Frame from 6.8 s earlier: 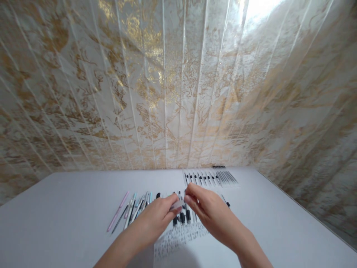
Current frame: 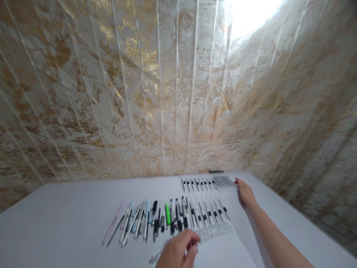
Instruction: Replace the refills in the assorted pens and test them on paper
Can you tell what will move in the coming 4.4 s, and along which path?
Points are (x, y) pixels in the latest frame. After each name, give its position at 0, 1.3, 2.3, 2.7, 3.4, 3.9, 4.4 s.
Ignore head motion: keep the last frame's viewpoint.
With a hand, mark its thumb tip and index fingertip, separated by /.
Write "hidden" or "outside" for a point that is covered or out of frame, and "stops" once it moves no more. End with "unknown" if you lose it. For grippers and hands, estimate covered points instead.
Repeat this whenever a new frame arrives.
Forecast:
clear pen barrel: (181, 185) hidden hidden hidden (183, 205) (187, 241) (188, 220)
black ink refill: (184, 185) hidden (181, 187) (177, 188) (187, 204) (217, 194) (188, 213)
small black pen end cap: (185, 183) (185, 183) (179, 182) hidden hidden hidden (192, 236)
left hand: (192, 235)/(197, 236) (176, 180)/(173, 176) (180, 187)/(179, 183) (176, 189)/(175, 184) (191, 214)/(192, 215) (193, 235)/(197, 239) (195, 226)/(197, 230)

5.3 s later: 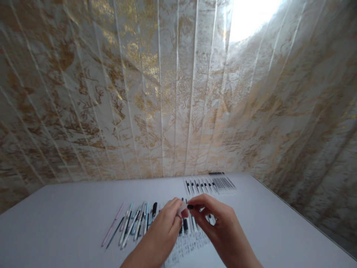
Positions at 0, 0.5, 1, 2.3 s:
clear pen barrel: (182, 208) (183, 214) (183, 219) (181, 215)
small black pen end cap: (190, 207) (191, 209) hidden (185, 213)
left hand: (181, 214)/(185, 220) (179, 219)/(185, 226) (176, 225)/(184, 235) (171, 217)/(182, 224)
right hand: (193, 210)/(188, 210) (191, 214)/(189, 215) (189, 216)/(193, 229) (187, 208)/(193, 225)

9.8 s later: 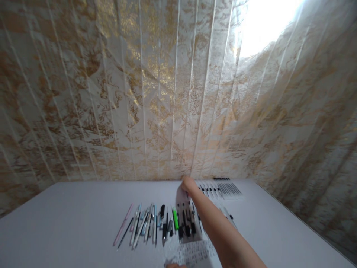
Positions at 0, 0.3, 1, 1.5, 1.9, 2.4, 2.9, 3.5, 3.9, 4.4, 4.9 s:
clear pen barrel: hidden hidden (184, 207) (183, 224) (190, 220) hidden hidden (183, 209) (184, 209) (174, 215) (173, 220)
black ink refill: hidden hidden (183, 213) (188, 232) (193, 226) (209, 216) (218, 200) (210, 202) (196, 203) (177, 213) (177, 214)
small black pen end cap: hidden hidden hidden hidden hidden hidden hidden hidden hidden (180, 221) (189, 215)

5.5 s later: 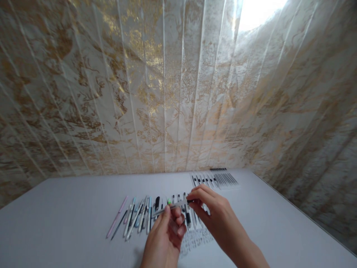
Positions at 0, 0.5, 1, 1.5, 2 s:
left hand: (173, 206)/(174, 211) (173, 204)/(173, 211) (169, 202)/(169, 205) stops
right hand: (193, 202)/(187, 205) (189, 201)/(189, 208) (186, 193)/(192, 217) (188, 192)/(192, 212) (187, 195)/(191, 209)

